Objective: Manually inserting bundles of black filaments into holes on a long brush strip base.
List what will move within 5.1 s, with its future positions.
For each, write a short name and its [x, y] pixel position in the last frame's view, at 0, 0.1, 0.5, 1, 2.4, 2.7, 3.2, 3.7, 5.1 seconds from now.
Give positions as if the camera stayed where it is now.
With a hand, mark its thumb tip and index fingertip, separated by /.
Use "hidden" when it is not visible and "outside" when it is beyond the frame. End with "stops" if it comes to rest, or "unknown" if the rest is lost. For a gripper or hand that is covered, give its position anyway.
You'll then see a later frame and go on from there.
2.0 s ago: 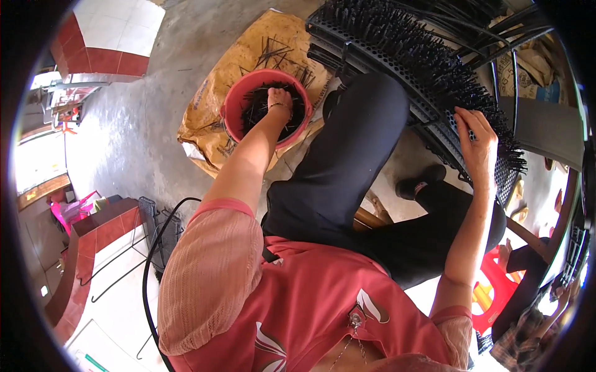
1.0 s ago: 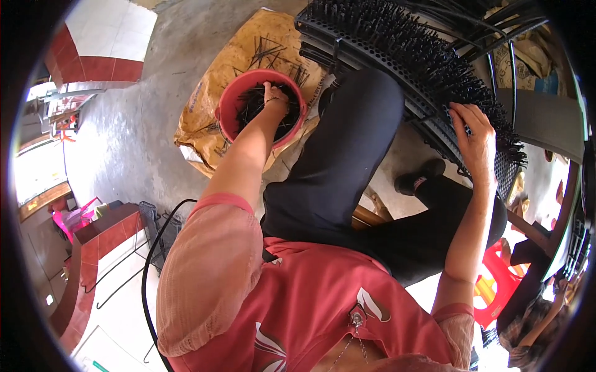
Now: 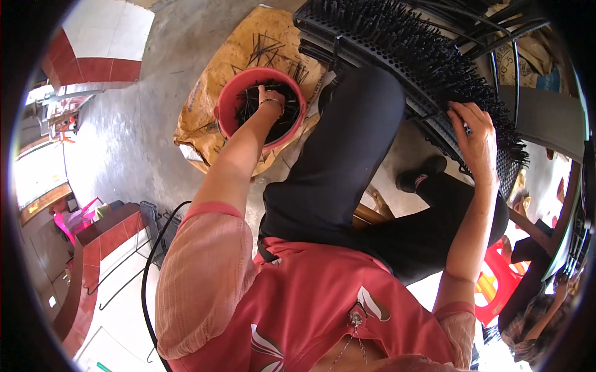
bundle of black filaments: hidden hidden hidden [260, 99] [234, 88] [341, 82] [458, 174] [446, 167] [436, 160]
left hand: [278, 112]/[275, 106] [278, 110]/[276, 103] [273, 108]/[276, 102] [258, 107]/[260, 90] [225, 83]/[239, 82] [327, 63]/[360, 84] [466, 184]/[460, 186] [457, 184]/[448, 184] [454, 164]/[454, 164]
right hand: [457, 116]/[456, 106] [456, 115]/[455, 105] [455, 117]/[455, 107] [453, 117]/[454, 106] [445, 117]/[448, 92] [420, 127]/[401, 43] [486, 142]/[481, 120] [483, 130]/[468, 131] [521, 150]/[516, 138]

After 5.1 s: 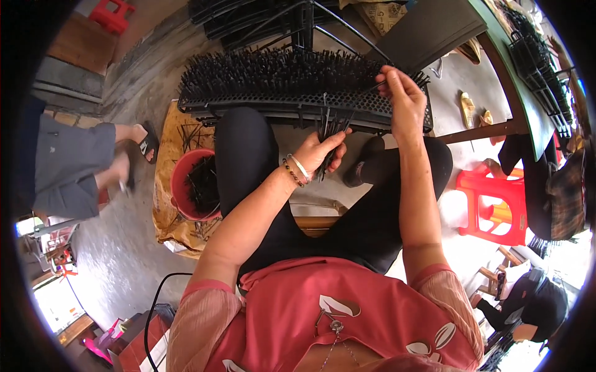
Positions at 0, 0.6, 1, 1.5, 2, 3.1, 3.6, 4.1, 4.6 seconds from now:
single black filament: [369, 90] [353, 66] hidden hidden hidden hidden hidden hidden hidden
right hand: [391, 73]/[382, 68] [359, 62]/[355, 56] [353, 64]/[353, 58] [347, 70]/[347, 62] [351, 87]/[352, 85] [370, 69]/[373, 65] [361, 73]/[364, 69] [358, 74]/[361, 69] [357, 75]/[358, 68]

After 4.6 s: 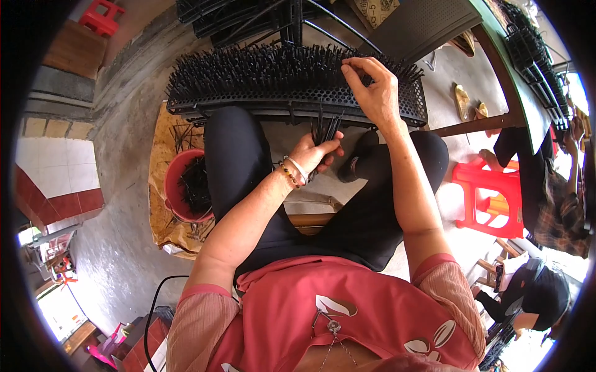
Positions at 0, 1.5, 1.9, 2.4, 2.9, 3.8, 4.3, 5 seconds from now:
left hand: [338, 141]/[341, 137] [338, 138]/[341, 138] [338, 137]/[340, 137] [339, 137]/[341, 137] [334, 129]/[342, 130] stops
right hand: [348, 69]/[348, 62] [351, 70]/[348, 63] [343, 76]/[341, 69] [346, 74]/[344, 67] [370, 61]/[371, 56] [366, 64]/[366, 59] [351, 75]/[351, 67] [347, 74]/[349, 68]

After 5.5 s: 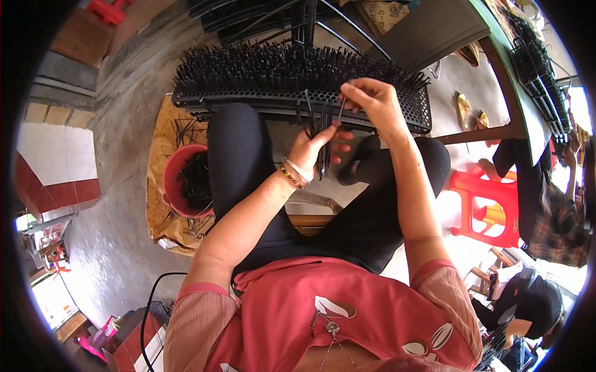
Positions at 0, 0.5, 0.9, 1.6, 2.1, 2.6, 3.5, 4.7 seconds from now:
bundle of black filaments: [321, 135] [312, 144] [318, 145] [321, 143] [321, 144] [323, 142] stops
single black filament: [342, 108] [330, 66] hidden hidden hidden hidden hidden hidden
single black filament: hidden hidden hidden [319, 118] [342, 76] [326, 69] hidden hidden
left hand: [333, 126]/[339, 123] [326, 141]/[331, 147] [333, 145]/[340, 149] [336, 144]/[342, 144] [337, 144]/[343, 148] [336, 146]/[343, 148] [341, 151]/[345, 148] [342, 153]/[346, 148]
right hand: [343, 92]/[340, 93] [332, 66]/[335, 51] [324, 71]/[322, 58] [318, 101]/[319, 99] [355, 57]/[351, 55] [331, 70]/[332, 60] [326, 79]/[329, 72] [325, 82]/[323, 72]

